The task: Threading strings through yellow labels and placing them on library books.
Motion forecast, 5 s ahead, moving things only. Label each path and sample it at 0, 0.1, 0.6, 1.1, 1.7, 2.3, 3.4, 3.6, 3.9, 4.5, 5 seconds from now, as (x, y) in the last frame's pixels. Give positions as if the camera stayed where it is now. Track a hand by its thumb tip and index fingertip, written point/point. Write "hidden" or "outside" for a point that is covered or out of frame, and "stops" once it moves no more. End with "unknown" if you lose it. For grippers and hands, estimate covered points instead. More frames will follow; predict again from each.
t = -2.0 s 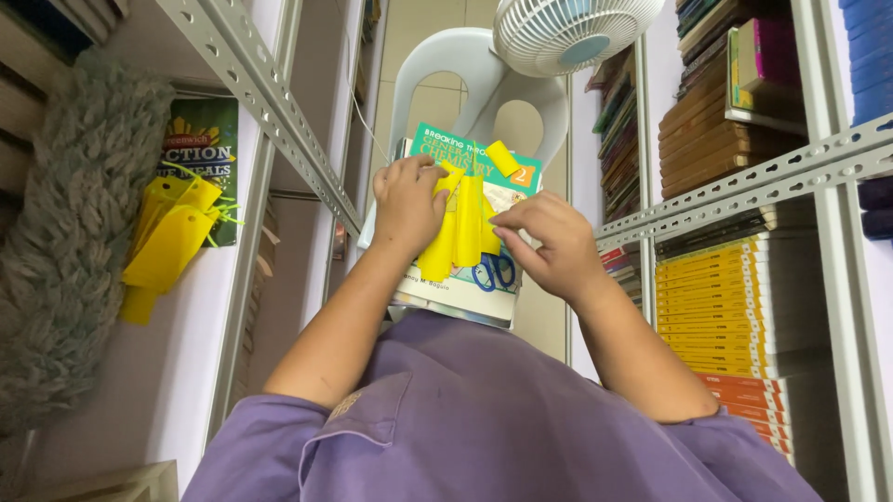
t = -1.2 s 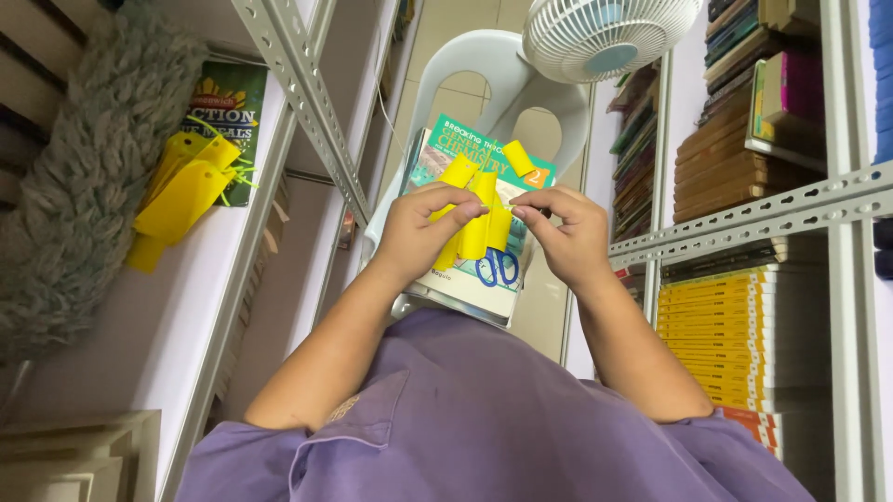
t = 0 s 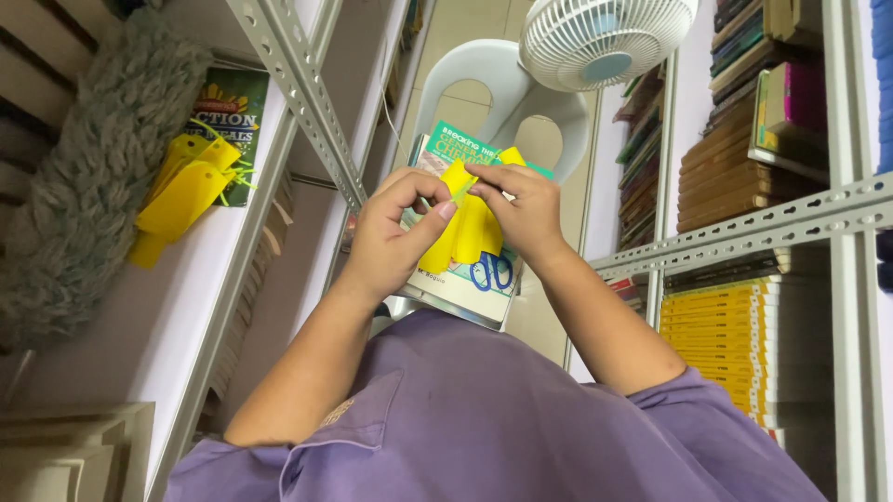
thin yellow-green string: (462, 194) (456, 199) (433, 193) (427, 214) (461, 200) (466, 206) (456, 209) (452, 214) (441, 221) (462, 214) (467, 207)
left hand: (448, 210)/(446, 204) (442, 214)/(434, 199) (409, 195)/(399, 185) (383, 233)/(372, 214) (456, 207)/(457, 198) (454, 211)/(455, 205) (439, 222)/(444, 213) (426, 233)/(434, 230) (407, 246)/(416, 246) (459, 213)/(462, 202) (461, 213)/(459, 205)
right hand: (474, 188)/(472, 169) (475, 184)/(469, 170) (454, 194)/(451, 184) (472, 197)/(476, 189) (466, 204)/(469, 193) (474, 210)/(468, 190) (478, 204)/(474, 198) (484, 203)/(477, 193) (484, 205)/(475, 200) (469, 217)/(460, 201) (470, 212)/(469, 200)

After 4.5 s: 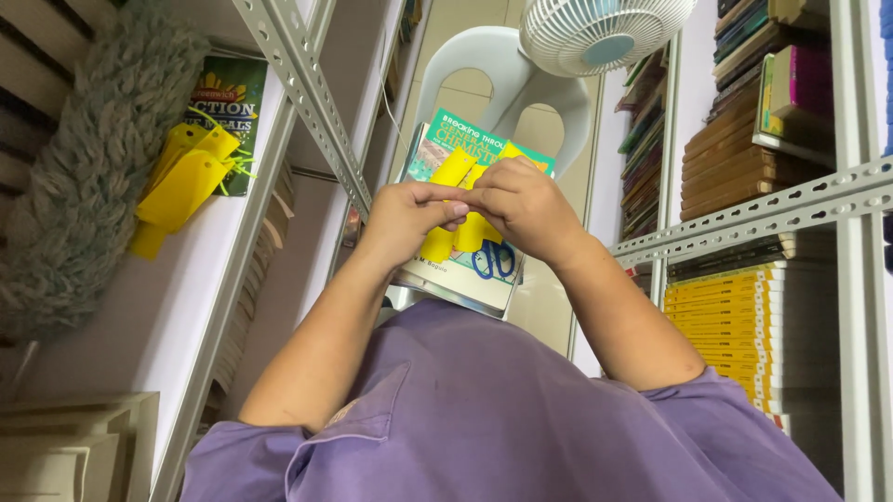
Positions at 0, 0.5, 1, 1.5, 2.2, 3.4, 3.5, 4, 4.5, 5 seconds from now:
thin yellow-green string: (465, 209) (470, 202) (462, 200) (468, 203) (478, 177) (477, 179) (472, 178) (475, 156) (447, 161) (472, 199)
left hand: (461, 208)/(465, 197) (464, 208)/(462, 200) (451, 201)/(457, 200) (466, 214)/(469, 201) (466, 172)/(465, 166) (464, 164)/(475, 161) (462, 159)/(474, 156) (473, 164)/(474, 157) (405, 132)/(416, 126) (472, 204)/(470, 186)
right hand: (472, 211)/(463, 196) (472, 207)/(472, 195) (475, 206)/(469, 192) (480, 205)/(476, 195) (487, 186)/(490, 177) (488, 183)/(484, 166) (482, 179)/(485, 157) (474, 181)/(465, 172) (482, 180)/(473, 179) (482, 203)/(482, 198)

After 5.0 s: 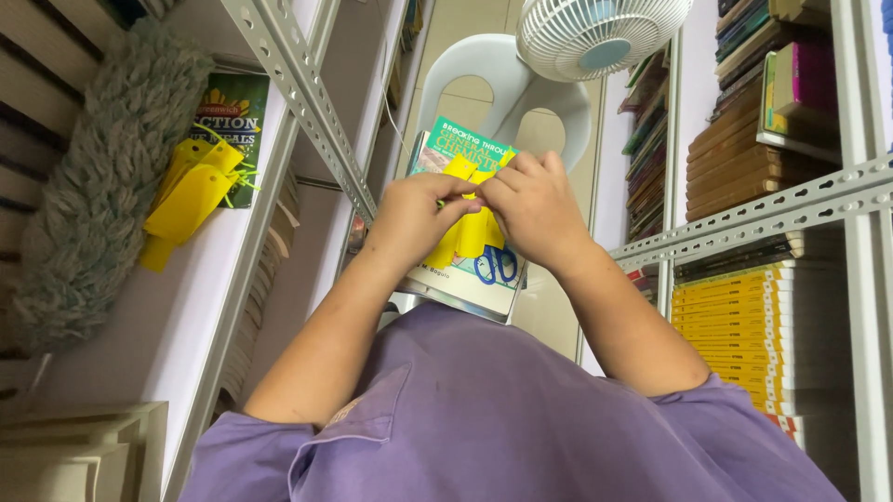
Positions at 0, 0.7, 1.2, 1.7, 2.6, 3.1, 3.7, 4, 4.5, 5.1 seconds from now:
thin yellow-green string: (477, 199) (474, 197) (481, 195) (467, 192) (446, 187) (451, 186) (470, 202) (469, 197) (471, 196) (441, 189)
left hand: (477, 205)/(475, 187) (465, 228)/(463, 199) (480, 198)/(471, 194) (464, 178)/(467, 171) (436, 157)/(444, 152) (405, 137)/(411, 130) (477, 210)/(485, 167) (468, 202)/(461, 198) (460, 195)/(458, 185) (422, 151)/(434, 149)
right hand: (488, 203)/(488, 198) (492, 208)/(487, 198) (488, 201)/(493, 198) (471, 195)/(472, 189) (454, 207)/(450, 178) (477, 194)/(466, 197) (479, 201)/(479, 201) (482, 198)/(479, 203) (485, 200)/(484, 202) (456, 213)/(455, 207)

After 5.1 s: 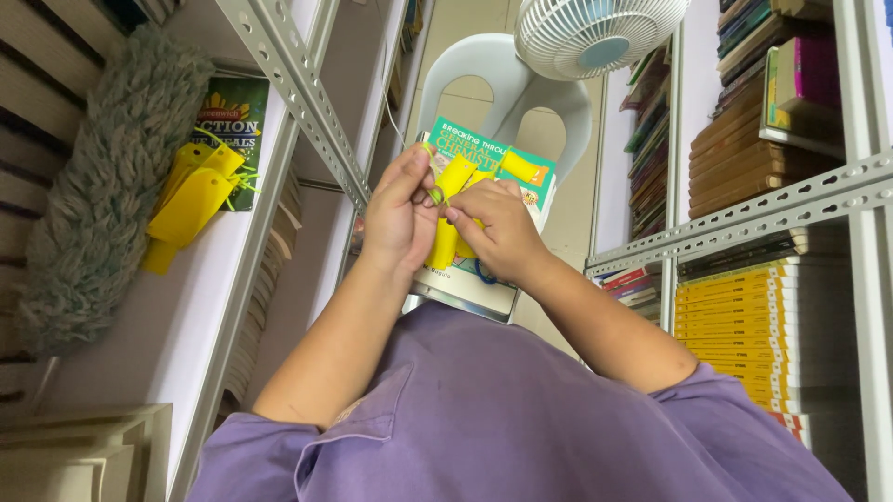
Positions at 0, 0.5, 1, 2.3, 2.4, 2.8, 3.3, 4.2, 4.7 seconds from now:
thin yellow-green string: (437, 192) (434, 180) (440, 197) (441, 203) (441, 203) (458, 215) (468, 212) (469, 203) (471, 178)
left hand: (417, 155)/(430, 153) (408, 150)/(424, 142) (410, 146)/(424, 140) (396, 147)/(411, 143) (391, 146)/(407, 144) (443, 170)/(449, 161) (459, 211)/(463, 211) (466, 190)/(468, 185) (467, 184)/(474, 176)
right hand: (452, 216)/(451, 211) (451, 220)/(449, 217) (453, 218)/(450, 213) (455, 212)/(456, 205) (457, 210)/(456, 203) (481, 209)/(477, 204) (473, 220)/(471, 207) (481, 199)/(484, 193) (479, 194)/(483, 188)

